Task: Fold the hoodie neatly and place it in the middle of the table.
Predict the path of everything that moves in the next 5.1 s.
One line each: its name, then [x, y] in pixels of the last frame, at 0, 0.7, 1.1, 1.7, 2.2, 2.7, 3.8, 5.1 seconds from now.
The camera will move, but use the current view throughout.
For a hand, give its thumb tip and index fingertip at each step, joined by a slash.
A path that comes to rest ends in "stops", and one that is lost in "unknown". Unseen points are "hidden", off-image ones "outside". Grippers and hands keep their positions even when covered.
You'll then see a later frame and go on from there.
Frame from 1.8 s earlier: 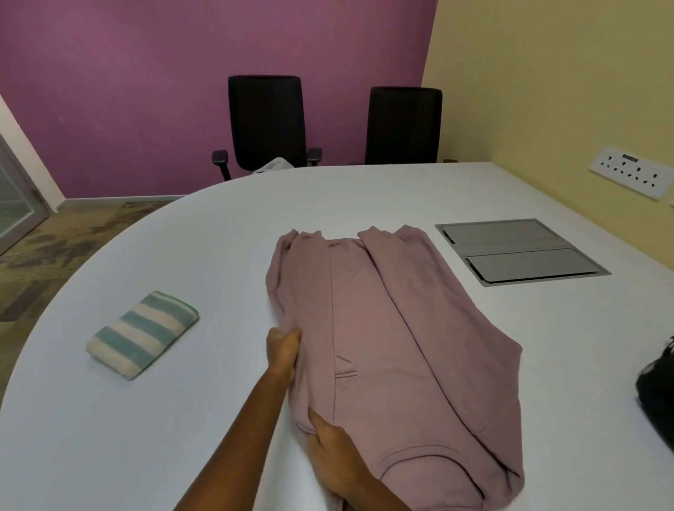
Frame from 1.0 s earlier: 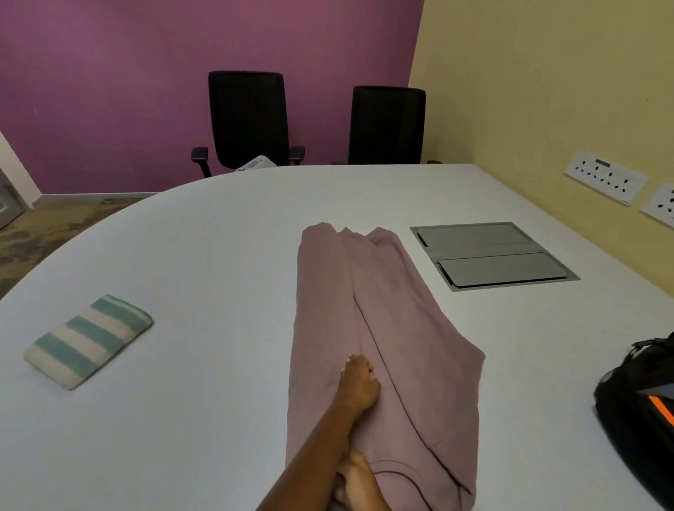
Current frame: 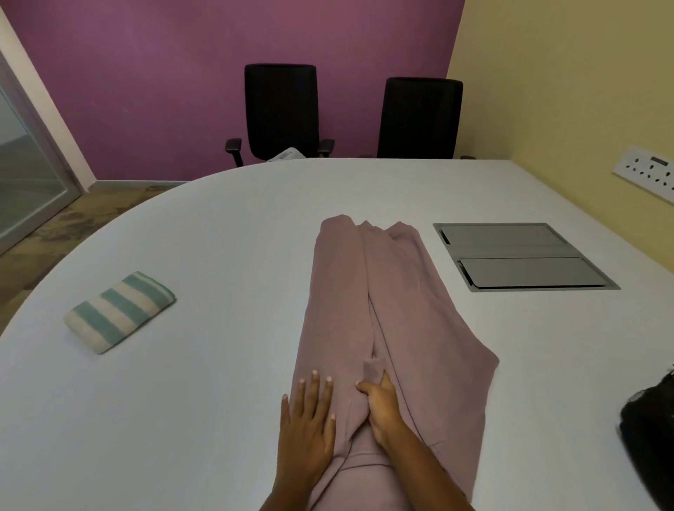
pink hoodie: [385, 356] [384, 353] [383, 349] [358, 331] [360, 325] [360, 328] [348, 313] [336, 315]
left hand: [327, 405]/[323, 371] [377, 405]/[376, 357] [382, 387]/[383, 370] [396, 289]/[388, 298] [396, 291]/[384, 283] [387, 283]/[379, 283] [361, 241]/[353, 238] [349, 229]/[333, 226]
right hand: [356, 387]/[363, 367] [456, 389]/[482, 383] [466, 373]/[478, 378] [386, 366]/[374, 356] [358, 362]/[361, 345] [379, 294]/[391, 280] [348, 300]/[347, 287] [350, 256]/[357, 245]

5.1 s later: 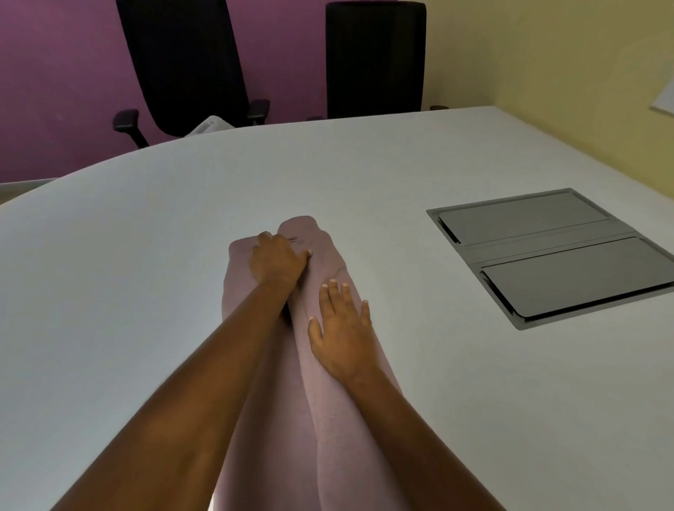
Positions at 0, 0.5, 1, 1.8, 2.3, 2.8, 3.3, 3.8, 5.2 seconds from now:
pink hoodie: [305, 374] [306, 375] [314, 395] [314, 395] [340, 438] [325, 456] [328, 450] [316, 459] [298, 406]
left hand: [304, 248]/[276, 243] [280, 250]/[291, 250] [286, 276]/[271, 261] outside/[315, 439] outside outside outside outside outside
right hand: [312, 314]/[322, 278] [311, 320]/[320, 299] [304, 337]/[312, 342] outside outside outside outside outside outside

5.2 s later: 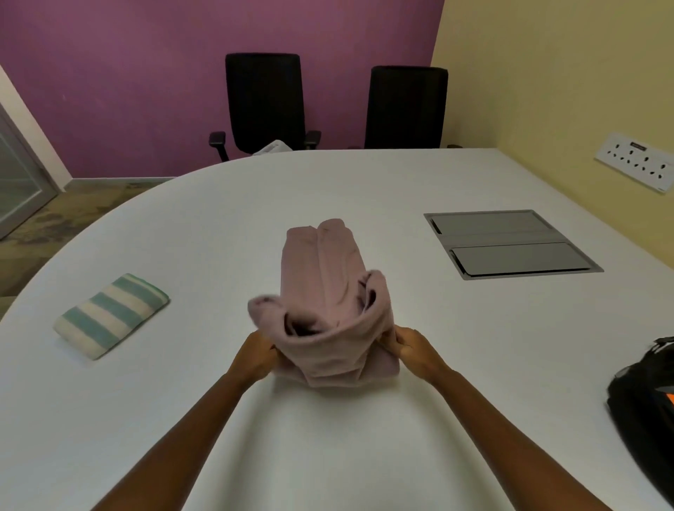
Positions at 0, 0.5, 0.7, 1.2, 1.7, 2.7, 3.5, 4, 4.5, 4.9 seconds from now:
pink hoodie: [329, 311] [328, 333] [329, 332] [330, 328] [325, 330] [320, 333] [322, 306] [320, 304] [320, 308] [324, 326]
left hand: [307, 343]/[302, 346] [268, 325]/[284, 352] [288, 328]/[297, 351] [294, 327]/[293, 343] [270, 339]/[263, 341] [274, 295]/[279, 307] [282, 273]/[273, 263] [302, 290]/[309, 282] [263, 331]/[288, 312] [264, 318]/[276, 307]
right hand: [375, 332]/[378, 348] [372, 324]/[370, 343] [371, 319]/[371, 328] [378, 314]/[377, 326] [379, 310]/[377, 323] [353, 291]/[358, 300] [349, 272]/[355, 258] [332, 283]/[329, 267] [359, 303]/[356, 286] [380, 306]/[369, 302]

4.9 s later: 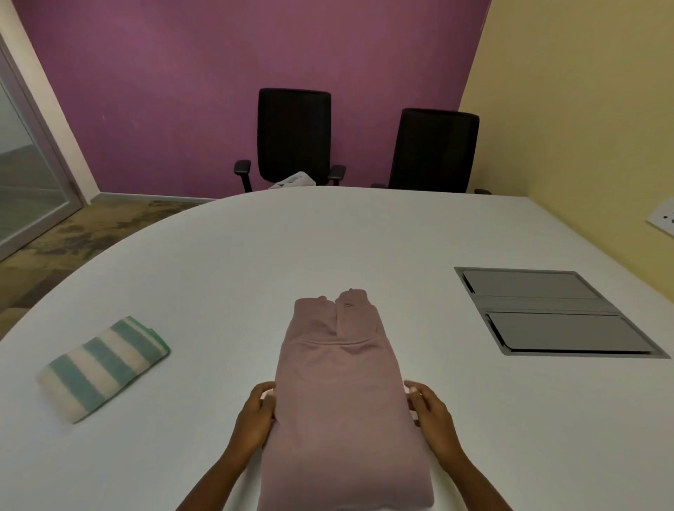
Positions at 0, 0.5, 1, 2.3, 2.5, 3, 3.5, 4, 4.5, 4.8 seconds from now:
pink hoodie: [342, 409] [344, 425] [345, 435] [346, 389] [341, 395] [339, 397] [335, 391] [333, 386] [345, 394] [344, 393]
left hand: [273, 392]/[288, 380] [285, 404]/[274, 405] [266, 430]/[266, 400] [271, 370]/[277, 402] [274, 344]/[287, 375] [297, 325]/[292, 352] [303, 310]/[305, 324] [306, 300]/[303, 319] [289, 331]/[300, 358] [291, 317]/[278, 337]
right hand: [410, 390]/[398, 384] [412, 410]/[408, 394] [422, 443]/[412, 426] [406, 378]/[407, 411] [411, 356]/[393, 379] [392, 379]/[397, 395] [376, 329]/[381, 333] [388, 337]/[399, 345] [375, 332]/[378, 339] [373, 326]/[379, 338]

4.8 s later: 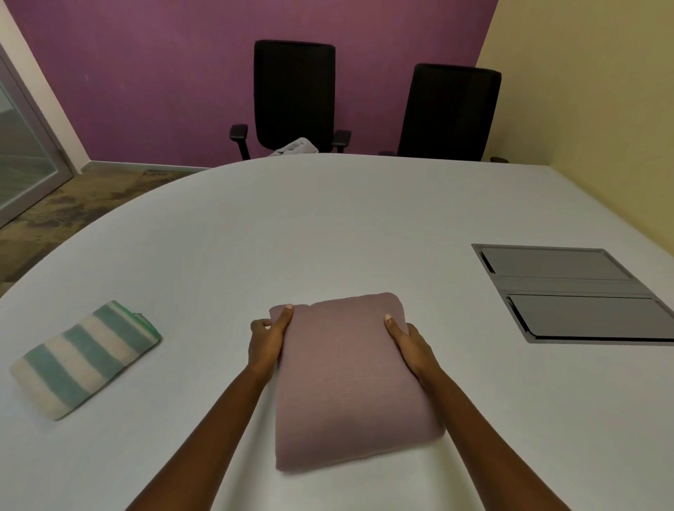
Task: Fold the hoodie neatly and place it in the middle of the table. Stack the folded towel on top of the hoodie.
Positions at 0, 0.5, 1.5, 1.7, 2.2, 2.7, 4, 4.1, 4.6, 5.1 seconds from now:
pink hoodie: [352, 381] [351, 367] [348, 402] stops
green and white striped towel: [85, 358] [85, 358] [85, 358] [85, 358] [85, 358] [85, 358] [85, 351] [87, 359] [146, 390] [166, 375]
left hand: [294, 304]/[280, 325] [309, 304]/[290, 314] [343, 328]/[331, 318] [341, 331]/[329, 319] [328, 375]/[324, 353] [290, 458]/[292, 444] [97, 394]/[82, 361] [97, 413]/[93, 390] [117, 378]/[113, 356] [149, 379]/[143, 372]
right hand: [388, 315]/[392, 325] [399, 321]/[406, 322] [356, 334]/[369, 301] [353, 336]/[372, 305] [354, 386]/[369, 394] [355, 450]/[371, 431] [168, 413]/[197, 384] [169, 409]/[199, 380] [184, 387]/[211, 379] [189, 381]/[214, 359]

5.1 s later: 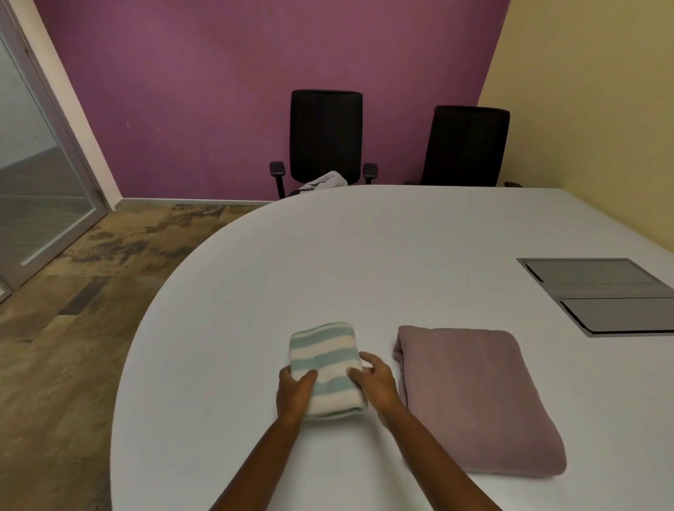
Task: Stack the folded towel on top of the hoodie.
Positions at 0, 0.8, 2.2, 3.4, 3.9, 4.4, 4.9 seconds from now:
pink hoodie: [474, 398] [474, 398] [402, 378] [298, 401] [285, 392] stops
green and white striped towel: [326, 370] [475, 373] [402, 343] [291, 367] [284, 360] stops
left hand: [314, 374]/[298, 371] [466, 368]/[443, 364] [390, 333]/[349, 341] [259, 355]/[244, 337] [360, 436]/[352, 421] outside outside
right hand: [348, 373]/[357, 357] [509, 377]/[512, 363] [434, 345]/[443, 346] [333, 388]/[360, 376] [414, 448]/[424, 423] outside outside

